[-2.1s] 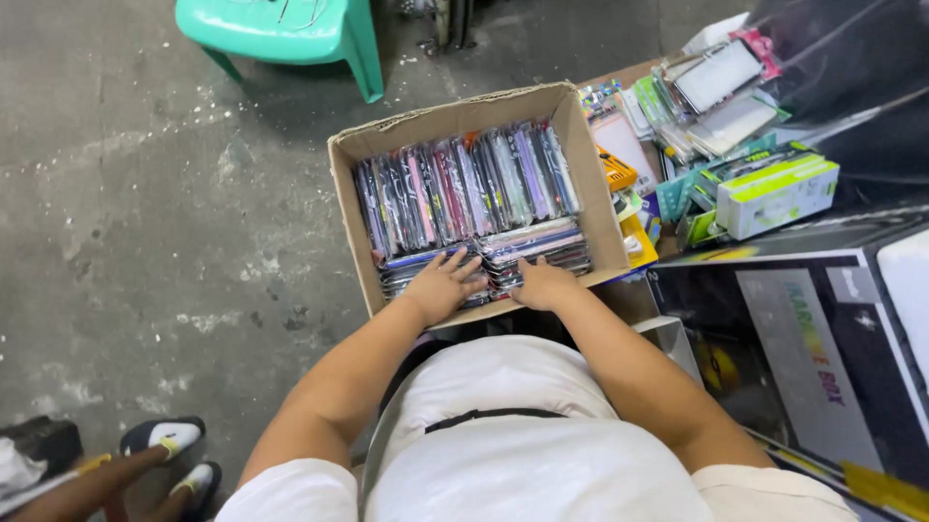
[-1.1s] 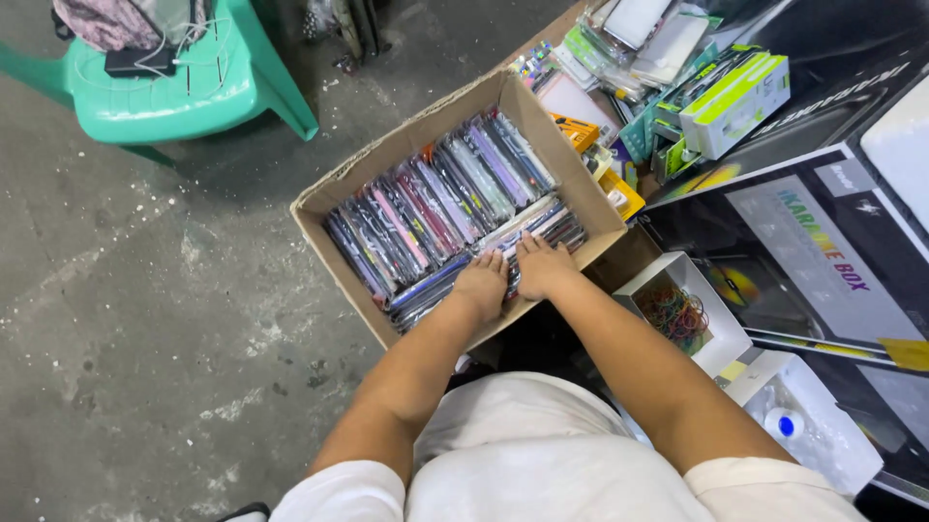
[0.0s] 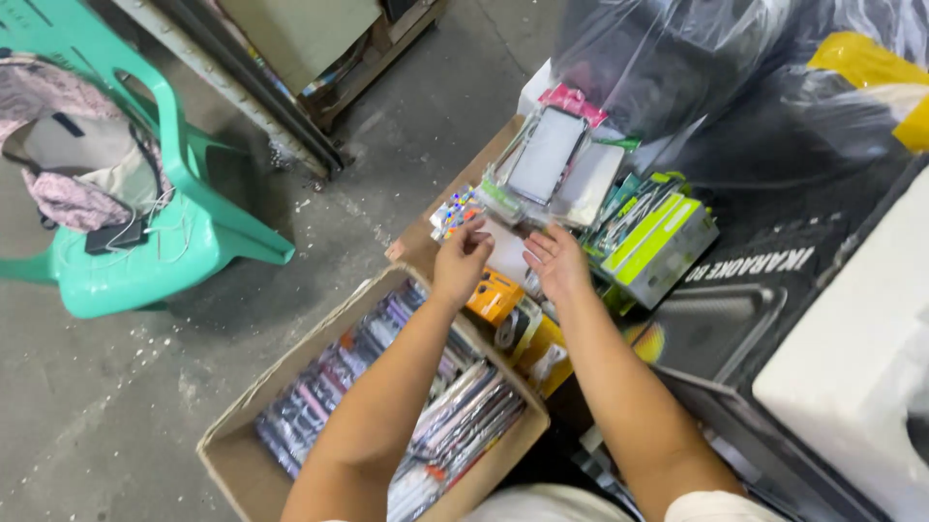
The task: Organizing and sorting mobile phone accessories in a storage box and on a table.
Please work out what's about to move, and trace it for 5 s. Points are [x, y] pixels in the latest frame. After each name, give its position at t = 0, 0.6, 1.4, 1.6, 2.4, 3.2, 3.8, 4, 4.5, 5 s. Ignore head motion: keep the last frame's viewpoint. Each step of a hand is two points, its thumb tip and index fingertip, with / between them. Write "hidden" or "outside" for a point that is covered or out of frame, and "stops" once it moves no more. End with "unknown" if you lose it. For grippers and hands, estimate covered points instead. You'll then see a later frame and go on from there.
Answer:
black-rimmed clear phone case in packet: [546, 155] [546, 152] [537, 149] [528, 171] outside outside outside outside outside outside
dark phone case in clear packet: hidden hidden hidden hidden outside outside outside [247, 493] [258, 464] outside
white phone case in packet: hidden hidden hidden hidden [367, 450] outside [269, 518] outside outside [268, 512]
purple phone case in packet: hidden hidden hidden hidden [357, 465] outside outside outside outside outside
mint green phone case in packet: hidden hidden hidden hidden [351, 473] outside outside outside outside outside
peach phone case in packet: hidden hidden hidden hidden [345, 479] outside outside outside outside outside
left hand: [491, 241]/[485, 221] [519, 175]/[490, 163] [519, 180]/[497, 171] [509, 207]/[501, 190] [318, 471]/[376, 439] outside/[258, 518] outside/[274, 500] outside/[268, 518] outside/[263, 517] outside/[280, 492]
right hand: [552, 225]/[548, 224] [535, 209]/[535, 214] [549, 203]/[544, 205] [555, 215]/[572, 201] [370, 494]/[375, 439] [311, 502]/[318, 445] [286, 488]/[282, 452] [304, 459]/[301, 431] [318, 453]/[308, 428] outside/[252, 495]

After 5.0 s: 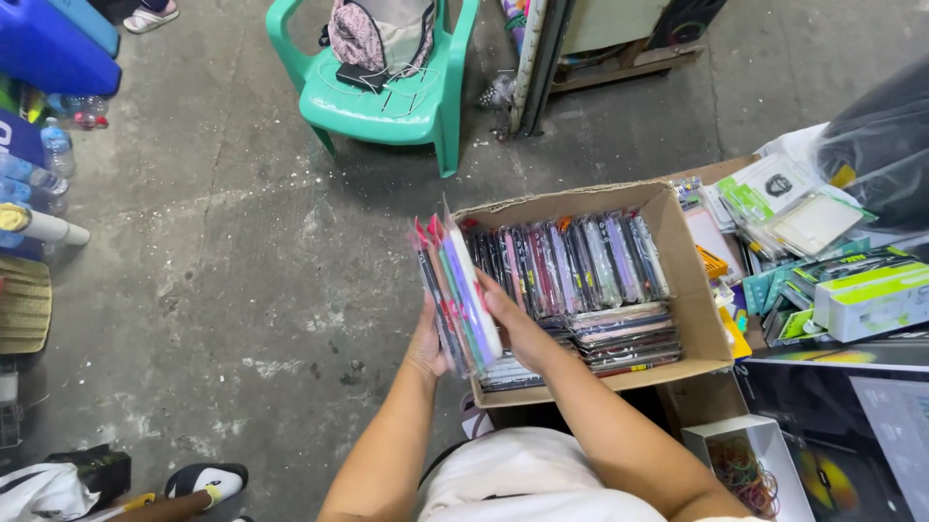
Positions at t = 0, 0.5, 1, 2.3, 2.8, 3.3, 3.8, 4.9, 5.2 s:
black-rimmed clear phone case in packet: [438, 310] [412, 313] [405, 314] [459, 296] [424, 315] [435, 313] [460, 305] [445, 310] [452, 309]
white phone case in packet: [476, 290] [521, 267] [466, 272] hidden [461, 264] stops
purple phone case in packet: [464, 299] [437, 300] [429, 299] [503, 278] [512, 267] [480, 268] hidden [469, 261] [469, 261]
mint green phone case in packet: [456, 304] [429, 306] [421, 305] [489, 285] [444, 312] [456, 315] [485, 286] [486, 256] [487, 262]
peach phone case in packet: [447, 307] [420, 308] [412, 309] [475, 291] [434, 312] [444, 309] [476, 293] [462, 304] [477, 301]
left hand: [424, 295]/[470, 291] [397, 300]/[449, 290] [395, 297]/[442, 289] [449, 281]/[475, 274] [406, 295]/[452, 288] [417, 296]/[465, 286] [451, 287]/[470, 275] [431, 292]/[467, 292] [441, 291]/[462, 286]
right hand: [492, 292]/[476, 268] [511, 290]/[522, 261] [476, 322]/[479, 267] [512, 306]/[504, 270] [500, 289]/[508, 263] [477, 281]/[480, 255] [497, 293]/[482, 273] [485, 266]/[490, 251] [501, 260]/[501, 250]

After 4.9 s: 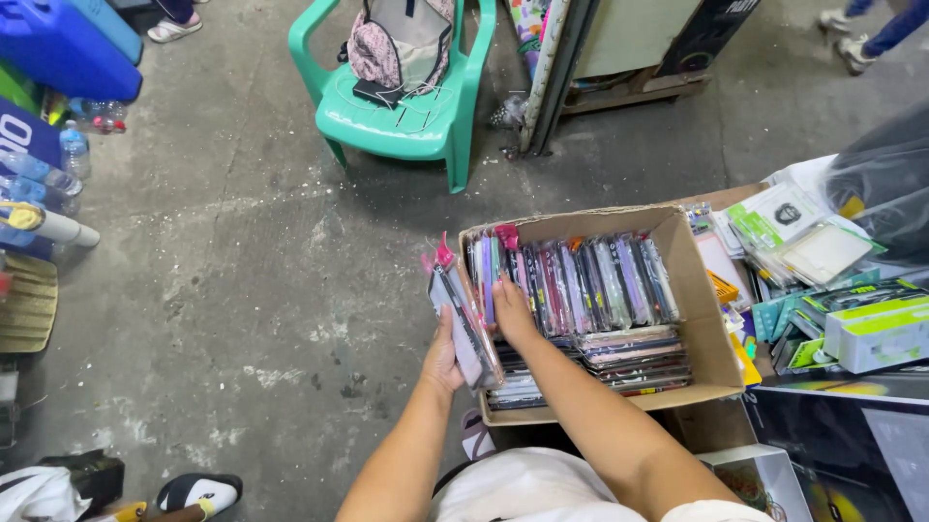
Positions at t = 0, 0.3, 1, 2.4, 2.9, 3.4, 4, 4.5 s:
black-rimmed clear phone case in packet: [456, 325] [462, 324] [441, 319] [463, 346] [531, 314] [532, 282] [514, 284] [507, 275]
peach phone case in packet: [473, 319] [488, 317] [567, 293] [500, 282] stops
left hand: [443, 306]/[478, 308] [453, 305]/[473, 302] [422, 300]/[435, 298] [446, 321]/[461, 318] [517, 291]/[504, 282] [497, 356]/[492, 298] [491, 341]/[494, 301] [499, 343]/[518, 308]
right hand: [496, 283]/[500, 268] [513, 278]/[512, 268] [570, 296]/[543, 296] [506, 334]/[509, 276] [552, 338]/[529, 308] [521, 303]/[538, 274] [501, 354]/[514, 274] [505, 338]/[505, 286]

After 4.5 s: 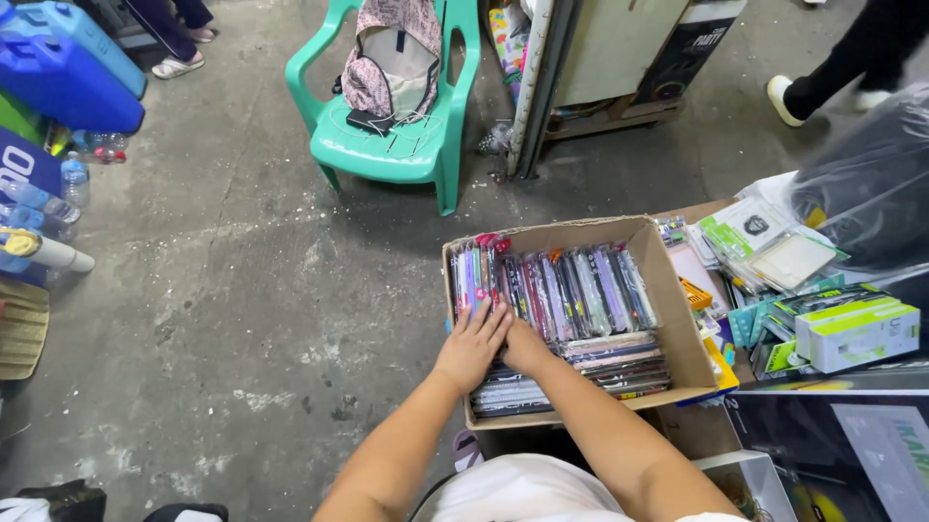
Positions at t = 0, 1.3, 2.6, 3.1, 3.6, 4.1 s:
pink phone case in holographic packet: hidden [656, 284] [676, 296] [743, 269] [634, 296] [523, 333]
teal phone case in holographic packet: hidden hidden [662, 255] [753, 243] [644, 228] [537, 316]
left hand: [491, 347]/[509, 313] [695, 320]/[697, 311] [670, 345]/[665, 323] [686, 344]/[694, 306] [626, 274]/[622, 270] [513, 312]/[538, 319]
right hand: [498, 345]/[497, 295] [669, 296]/[690, 286] [675, 299]/[668, 281] [731, 278]/[743, 257] [647, 283]/[673, 252] [550, 335]/[557, 289]

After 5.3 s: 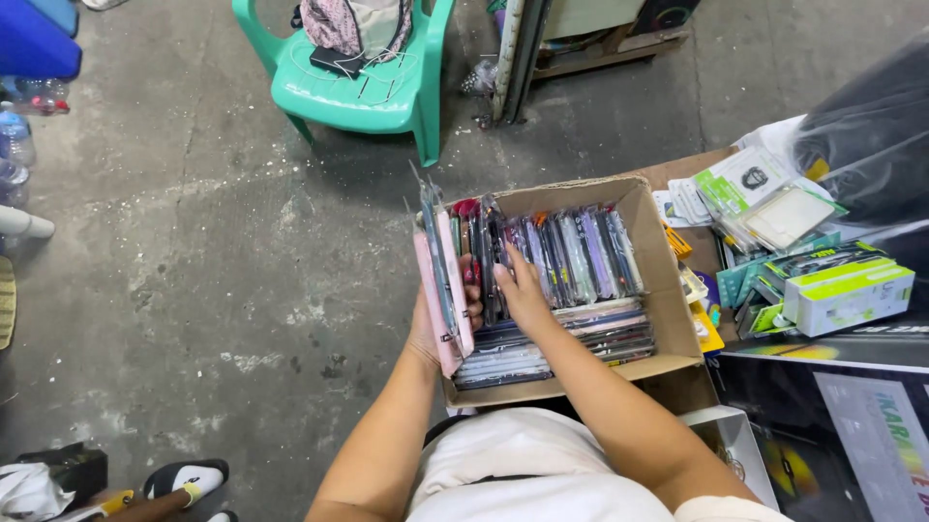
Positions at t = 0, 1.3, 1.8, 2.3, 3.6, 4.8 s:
pink phone case in holographic packet: [436, 302] [431, 306] [468, 292] [446, 296] [608, 263] [563, 266]
teal phone case in holographic packet: [447, 283] [442, 293] [474, 273] [544, 241] [514, 258] [520, 267]
pale pink phone case in clear packet: [457, 283] [486, 258] [507, 260] stops
left hand: [430, 268]/[468, 259] [415, 282]/[438, 269] [451, 267]/[465, 255] [425, 270]/[448, 263] [516, 309]/[523, 304] [526, 368]/[516, 326]
right hand: [495, 273]/[509, 246] [489, 279]/[495, 253] [479, 317]/[480, 265] [537, 268]/[541, 246] [584, 282]/[602, 250] [517, 308]/[533, 280]

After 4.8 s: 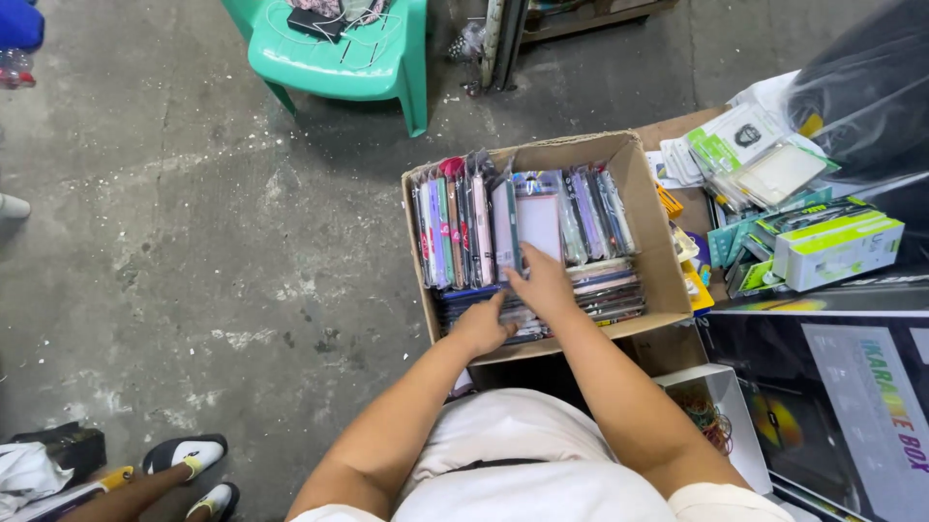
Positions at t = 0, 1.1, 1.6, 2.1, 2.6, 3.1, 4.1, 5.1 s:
teal phone case in holographic packet: [507, 229] [525, 221] [552, 263] [545, 263] [543, 269] [547, 255] [552, 215] [498, 209]
left hand: [516, 329]/[505, 289] [531, 267]/[522, 233] [537, 263]/[546, 249] [525, 266]/[523, 260] [526, 268]/[511, 269] [531, 281]/[521, 285] [534, 273]/[513, 287] [497, 300]/[492, 275]
right hand: [506, 270]/[520, 242] [551, 295]/[552, 286] [573, 263]/[579, 259] [572, 266]/[577, 262] [575, 266]/[577, 268] [581, 272]/[583, 289] [537, 272]/[591, 222] [498, 257]/[511, 224]

